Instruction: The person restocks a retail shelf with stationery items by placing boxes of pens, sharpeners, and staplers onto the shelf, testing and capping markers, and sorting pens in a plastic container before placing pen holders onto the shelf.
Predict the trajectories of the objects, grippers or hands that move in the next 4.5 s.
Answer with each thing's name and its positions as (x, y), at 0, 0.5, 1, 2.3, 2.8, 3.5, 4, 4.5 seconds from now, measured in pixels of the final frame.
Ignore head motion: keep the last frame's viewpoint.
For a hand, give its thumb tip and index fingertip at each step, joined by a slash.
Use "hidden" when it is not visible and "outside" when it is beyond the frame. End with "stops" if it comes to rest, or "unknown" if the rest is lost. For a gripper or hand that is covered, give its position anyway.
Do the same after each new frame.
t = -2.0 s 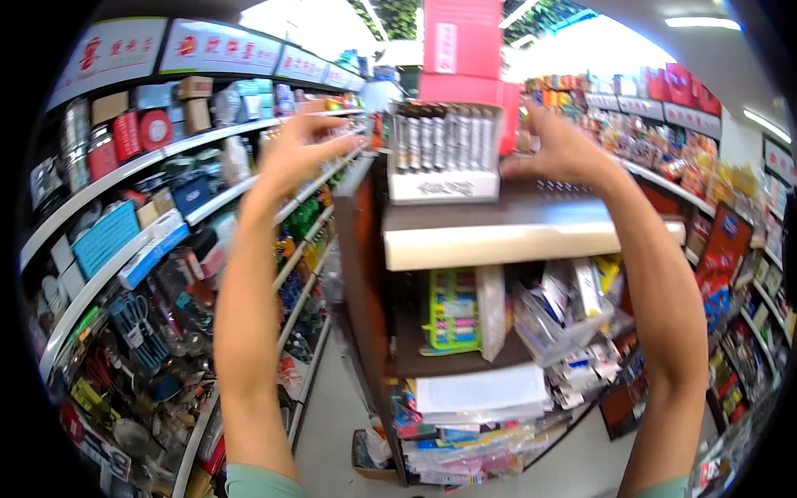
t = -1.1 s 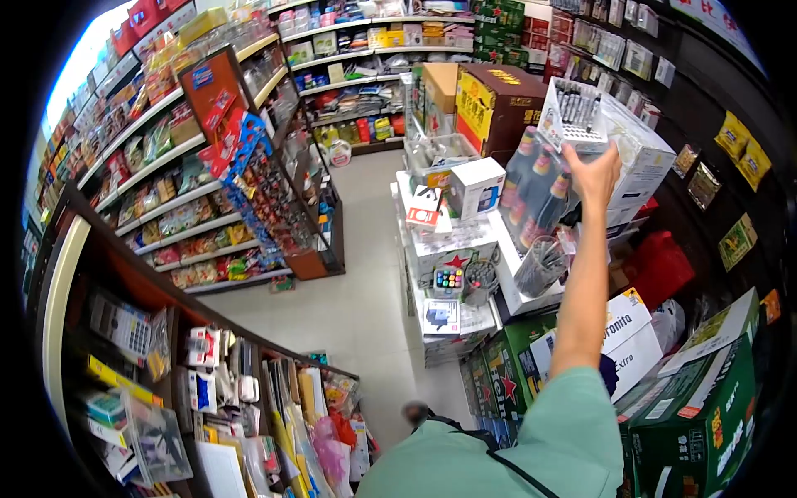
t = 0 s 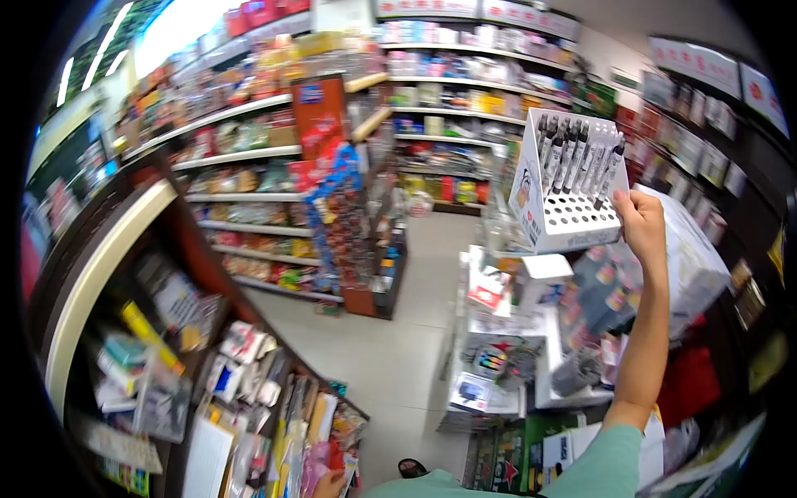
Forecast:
white pen display box with teal lettering: (570, 182) (42, 302) hidden hidden hidden hidden hidden hidden
black and white pen: (609, 172) (609, 172) hidden hidden (192, 296) (300, 358) (274, 373) (253, 386)
right hand: (617, 191)/(616, 213) (77, 229)/(106, 249) unknown

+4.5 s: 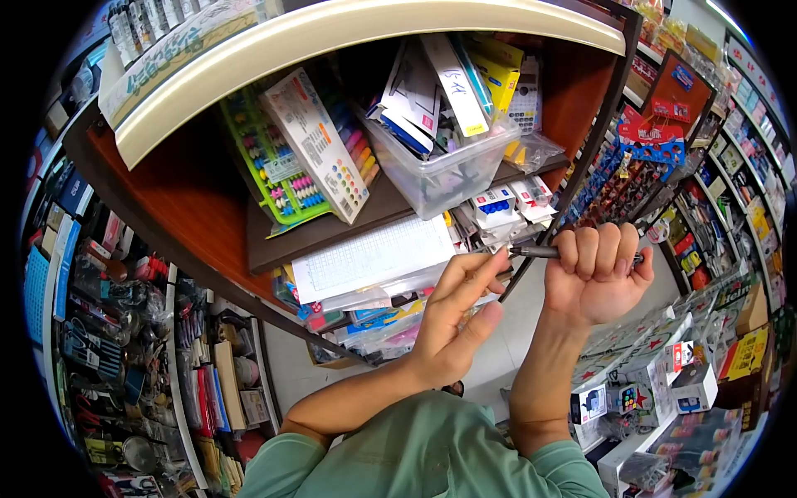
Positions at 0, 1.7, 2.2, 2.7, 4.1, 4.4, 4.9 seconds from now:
black and white pen: (577, 254) hidden hidden outside stops
white box with blue sharpener picture: (692, 387) hidden hidden hidden (697, 384) (698, 390) (705, 308)

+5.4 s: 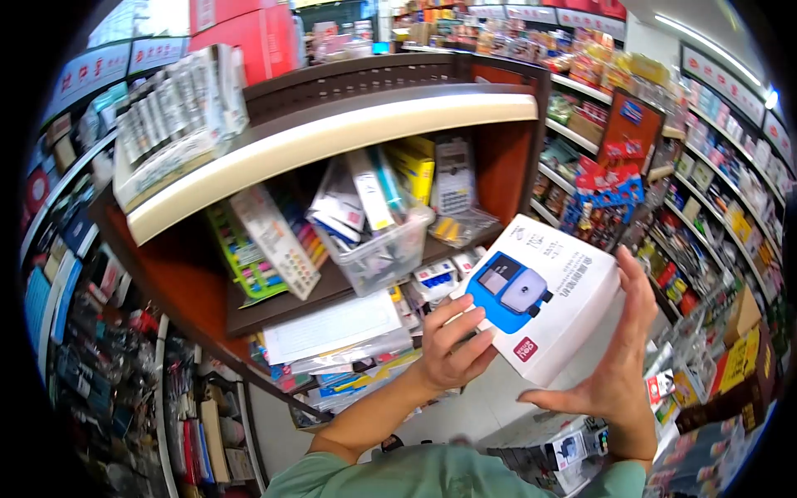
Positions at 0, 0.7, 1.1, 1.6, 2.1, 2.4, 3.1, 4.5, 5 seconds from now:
white box with blue sharpener picture: (540, 299) (311, 4) (279, 70) (291, 60) (277, 76) (270, 77) stops
left hand: (495, 338)/(490, 331) (209, 120)/(136, 67) (293, 392)/(264, 369) (354, 407)/(344, 393) (358, 413)/(349, 400) (385, 408)/(379, 395) (418, 432)/(411, 433) (457, 428)/(456, 425) (452, 426)/(452, 423)
right hand: (528, 394)/(635, 267) (395, 1)/outside (302, 36)/(328, 8) (307, 26)/(322, 15) (288, 57)/(301, 50) (301, 49)/(326, 18) (722, 330)/(738, 299) (640, 392)/(666, 398) (674, 461)/(687, 468)

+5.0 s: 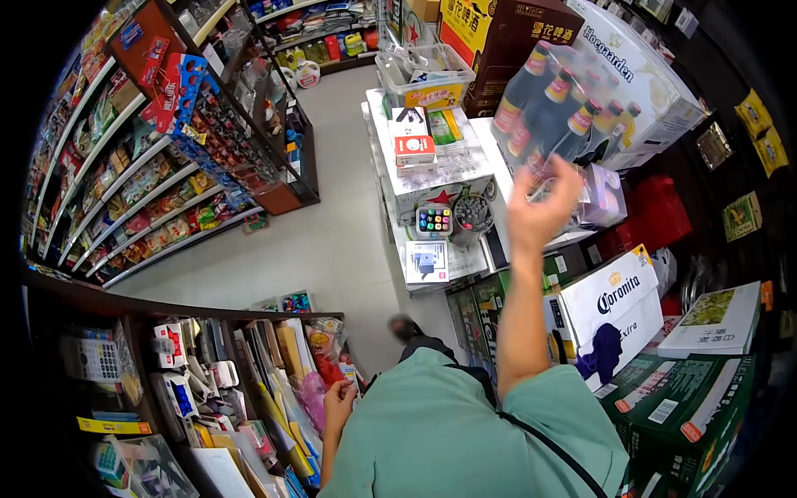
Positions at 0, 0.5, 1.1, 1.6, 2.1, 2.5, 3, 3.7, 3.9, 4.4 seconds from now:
lavender sharpener box: (600, 197) (602, 190) (512, 130) (190, 322) (162, 408) hidden hidden hidden hidden hidden
left hand: (353, 388)/(351, 383) (353, 385)/(351, 380) (353, 385)/(348, 378) (193, 421)/(162, 400) (203, 485)/(154, 471) unknown
right hand: (528, 172)/(556, 158) (590, 210)/(630, 190) (513, 189)/(606, 113) (215, 327)/(184, 314) (196, 447)/(158, 391) unknown

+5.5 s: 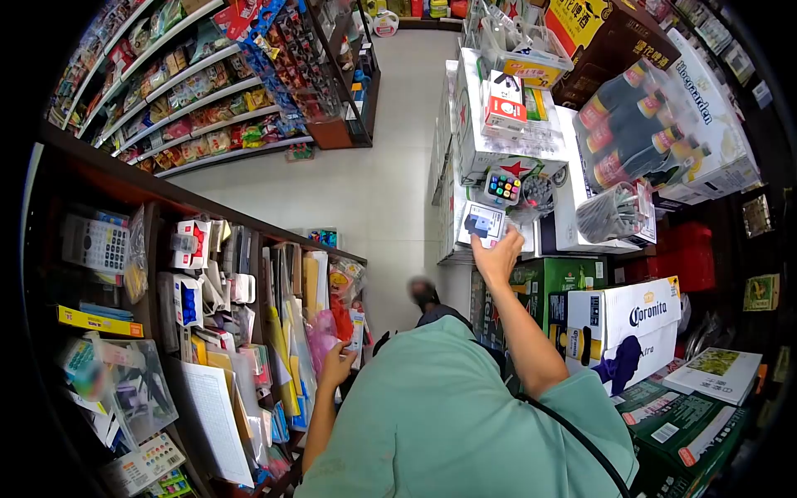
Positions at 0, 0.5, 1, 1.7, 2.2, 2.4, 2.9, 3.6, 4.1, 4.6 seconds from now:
white and navy sharpener box: (482, 225) (478, 229) (392, 258) (129, 412) hidden hidden hidden hidden hidden hidden
left hand: (356, 353)/(350, 343) (361, 357)/(355, 347) (349, 320)/(346, 309) (191, 426)/(150, 376) unknown
right hand: (477, 237)/(504, 224) (483, 255)/(505, 211) (417, 279)/(402, 219) (169, 425)/(67, 334) unknown

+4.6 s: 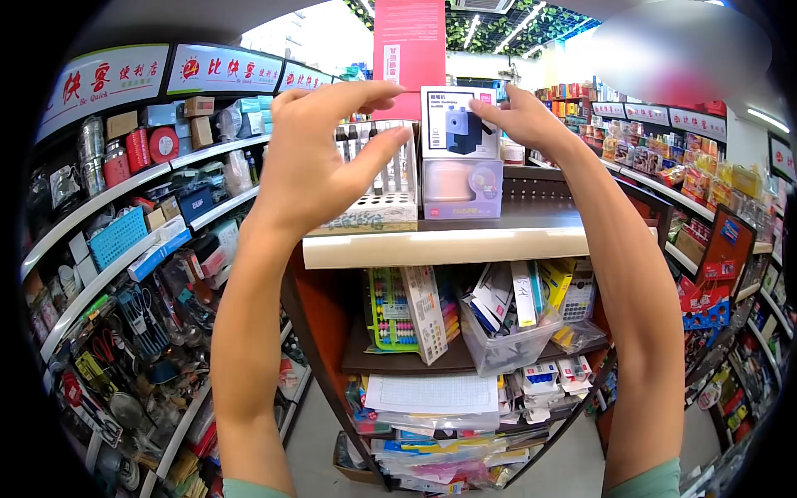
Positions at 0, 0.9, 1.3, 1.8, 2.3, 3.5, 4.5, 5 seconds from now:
white and navy sharpener box: (461, 123) (443, 119) stops
red and white stapler box: hidden hidden hidden hidden hidden (614, 457) (554, 435) (572, 140)
left hand: (389, 137)/(390, 97) (495, 486)/(508, 471) outside outside outside (588, 471)/(592, 442) (542, 470)/(546, 416) (484, 463)/(479, 424)
right hand: (469, 107)/(501, 93) (622, 421)/(642, 385) outside unknown

